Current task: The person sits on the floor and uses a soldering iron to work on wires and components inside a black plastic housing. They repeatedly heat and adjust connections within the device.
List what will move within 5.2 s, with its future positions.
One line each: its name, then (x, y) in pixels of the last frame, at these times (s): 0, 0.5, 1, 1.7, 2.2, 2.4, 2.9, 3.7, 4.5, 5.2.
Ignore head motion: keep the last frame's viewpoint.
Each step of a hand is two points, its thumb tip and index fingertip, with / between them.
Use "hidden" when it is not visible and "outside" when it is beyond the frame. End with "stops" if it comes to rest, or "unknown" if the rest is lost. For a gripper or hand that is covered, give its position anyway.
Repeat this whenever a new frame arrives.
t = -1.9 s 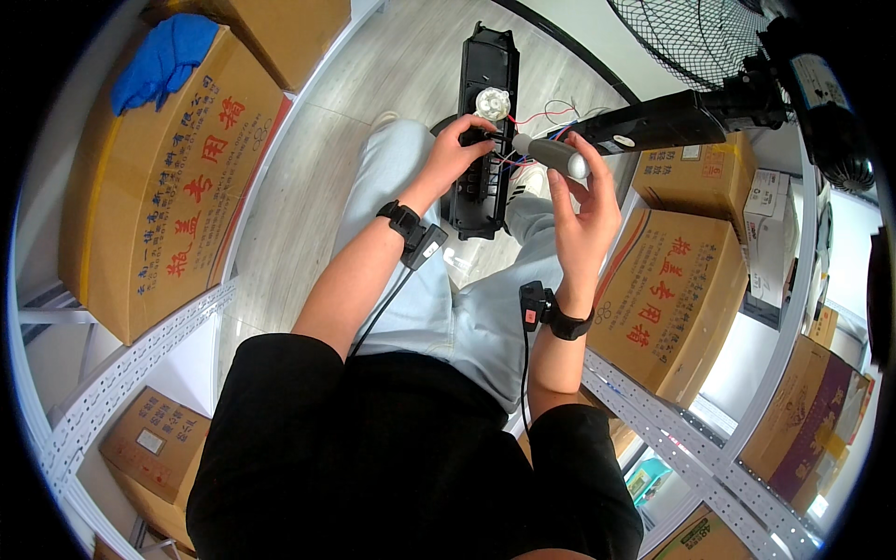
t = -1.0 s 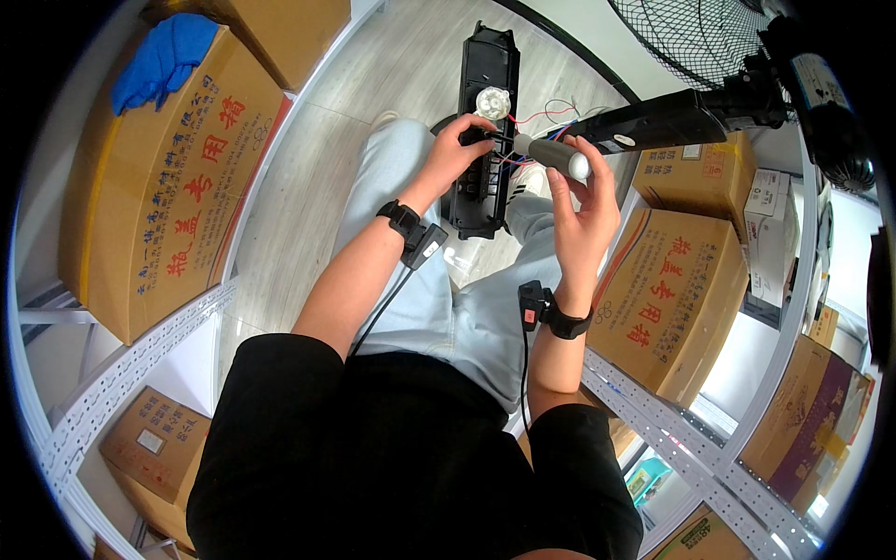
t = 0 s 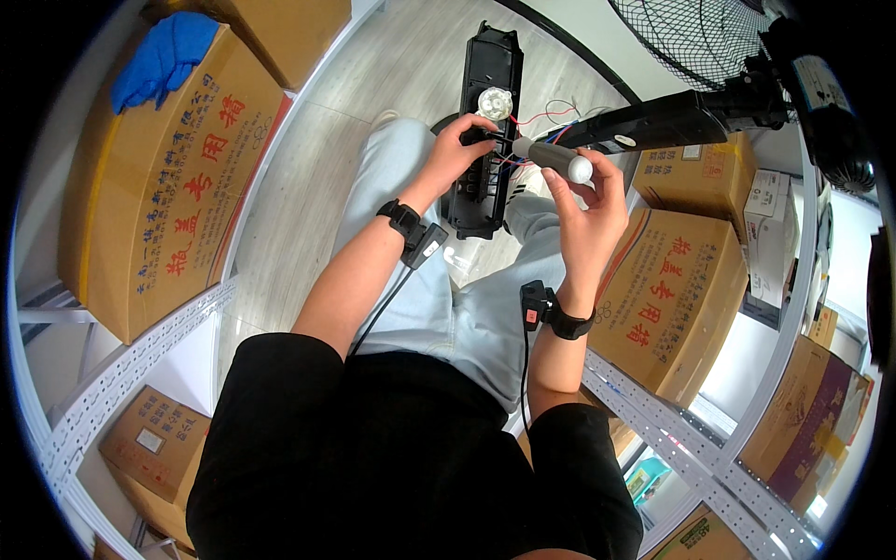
gray and white handled screwdriver: (546, 155) (546, 157) (569, 159) (544, 120) (562, 160) (562, 176) (558, 172) (560, 172) (542, 176) (529, 179)
right hand: (547, 171)/(577, 149) (539, 166)/(567, 145) (560, 166)/(592, 147) (534, 129)/(562, 113) (555, 171)/(589, 153) (559, 186)/(589, 169) (556, 182)/(585, 165) (557, 181)/(586, 165) (538, 190)/(567, 168) (522, 201)/(544, 175)

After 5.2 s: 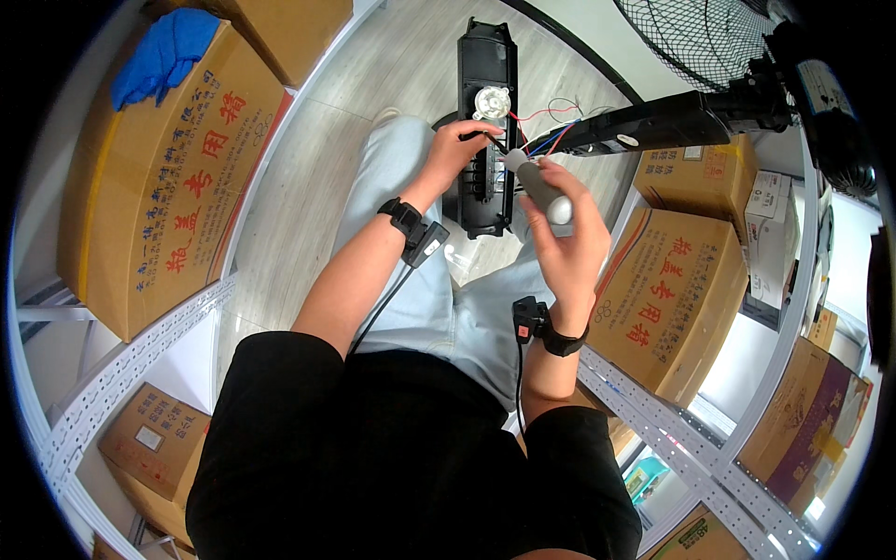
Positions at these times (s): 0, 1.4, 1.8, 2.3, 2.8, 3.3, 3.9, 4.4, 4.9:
gray and white handled screwdriver: (531, 178) (548, 224) (546, 219) (538, 213) (535, 214) (551, 215) (562, 218) stops
black plastic fan switch housing: (486, 130) (482, 129) (480, 128) (477, 127) (479, 127) (478, 128) (496, 143) (501, 147) (502, 147)
left hand: (487, 138)/(499, 132) (491, 138)/(497, 122) (492, 136)/(495, 119) (489, 134)/(493, 117) (491, 135)/(494, 116) (491, 134)/(494, 115) (502, 143)/(506, 122) (509, 150)/(513, 130) (506, 152)/(513, 130)
right hand: (523, 201)/(546, 174) (542, 230)/(567, 212) (536, 225)/(567, 202) (532, 226)/(563, 189) (529, 228)/(561, 189) (542, 224)/(575, 191) (558, 228)/(588, 191) (555, 228)/(575, 195) (561, 230)/(580, 197)

